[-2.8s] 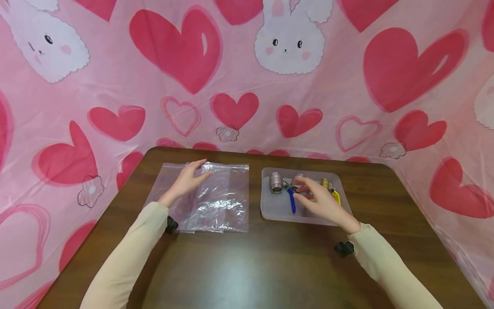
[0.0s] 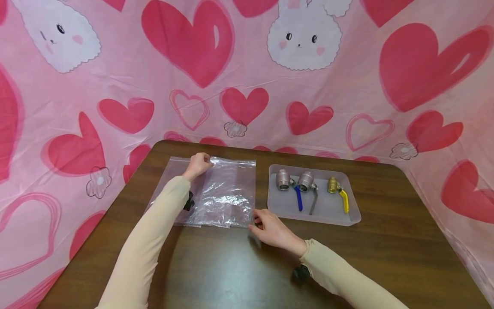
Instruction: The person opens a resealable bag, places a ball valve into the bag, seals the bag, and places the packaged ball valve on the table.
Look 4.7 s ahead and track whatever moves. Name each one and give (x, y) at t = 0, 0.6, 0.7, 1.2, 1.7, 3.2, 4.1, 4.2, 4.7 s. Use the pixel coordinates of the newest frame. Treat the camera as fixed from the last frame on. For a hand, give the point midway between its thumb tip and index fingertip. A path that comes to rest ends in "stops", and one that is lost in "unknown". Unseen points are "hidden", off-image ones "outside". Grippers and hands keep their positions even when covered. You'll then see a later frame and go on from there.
clear resealable plastic bag: (231, 191) (231, 191) (231, 191) (228, 190) (226, 188) (227, 199) (246, 210) (248, 212) (260, 218)
left hand: (209, 161) (210, 161) (211, 161) (208, 162) (204, 160) (204, 159) (219, 163) (220, 165) (230, 175)
right hand: (250, 225) (250, 223) (250, 224) (248, 224) (248, 225) (251, 223) (271, 235) (274, 236) (284, 240)

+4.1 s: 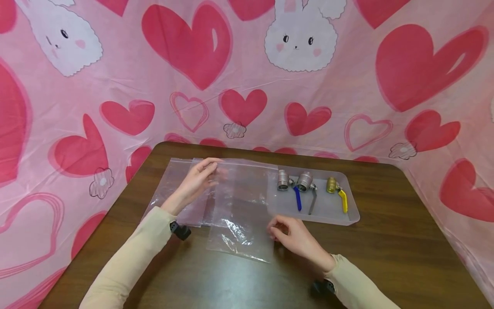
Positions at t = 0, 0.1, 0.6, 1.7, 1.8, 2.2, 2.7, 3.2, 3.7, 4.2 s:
clear resealable plastic bag: (244, 209) (245, 210) (258, 216) (263, 225) (264, 225) (263, 228) (263, 230) (262, 234) stops
left hand: (218, 163) (219, 165) (229, 175) (241, 187) (243, 190) (247, 195) (251, 204) (254, 210) stops
right hand: (270, 234) (272, 235) (282, 238) (295, 223) (297, 220) (297, 210) (297, 212) (286, 215) (284, 214) (282, 215)

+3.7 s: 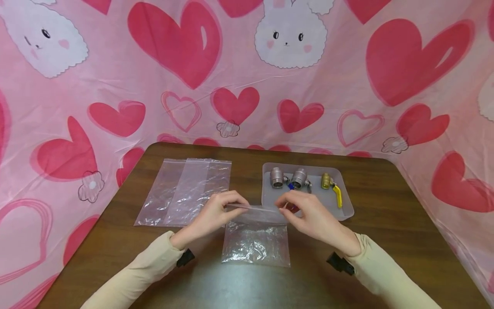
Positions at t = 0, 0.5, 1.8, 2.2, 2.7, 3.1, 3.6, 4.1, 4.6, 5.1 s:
clear resealable plastic bag: (257, 233) (256, 235) (256, 236) (256, 237) (257, 238) (262, 241) (262, 241) stops
left hand: (249, 211) (251, 210) (260, 215) (261, 217) (264, 219) (265, 219) (263, 216) (266, 219) (264, 219) (262, 217)
right hand: (278, 212) (276, 213) (268, 215) (268, 218) (269, 217) (271, 214) (270, 217) (270, 222) (272, 225) (278, 225)

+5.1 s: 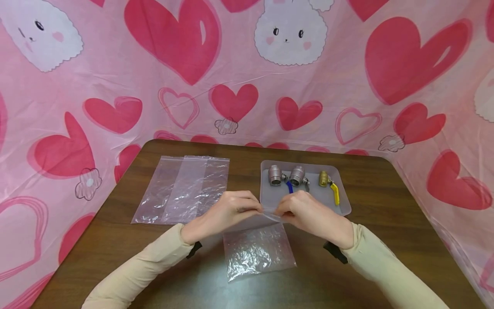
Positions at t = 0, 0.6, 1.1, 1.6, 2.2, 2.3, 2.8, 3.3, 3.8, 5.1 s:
clear resealable plastic bag: (259, 242) (259, 240) (259, 238) (259, 236) (258, 235) (261, 234) stops
left hand: (261, 215) (258, 214) (255, 213) (253, 209) (252, 207) (252, 208) (249, 207) (248, 207) (245, 208) (254, 206)
right hand: (277, 222) (279, 213) (278, 218) (280, 216) (283, 213) (284, 212) (285, 211) (287, 211) stops

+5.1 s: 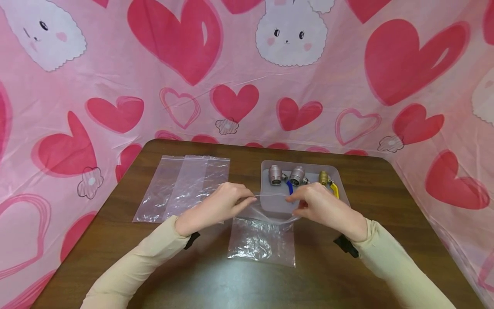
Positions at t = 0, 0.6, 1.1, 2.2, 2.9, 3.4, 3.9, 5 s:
right hand: (290, 210) (289, 210) (288, 208) (325, 177) (330, 176) (328, 176) (326, 178) (323, 183)

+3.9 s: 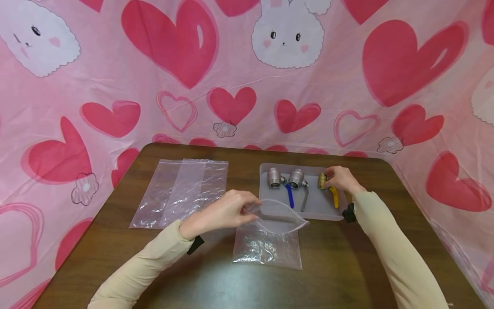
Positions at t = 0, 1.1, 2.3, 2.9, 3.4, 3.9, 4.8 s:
brass ball valve with yellow handle: (325, 183) (321, 187) (320, 188) (320, 188) (317, 188) (315, 189) (312, 178)
right hand: (325, 180) (322, 185) (323, 187) (325, 187) (320, 186) (318, 186) (316, 175)

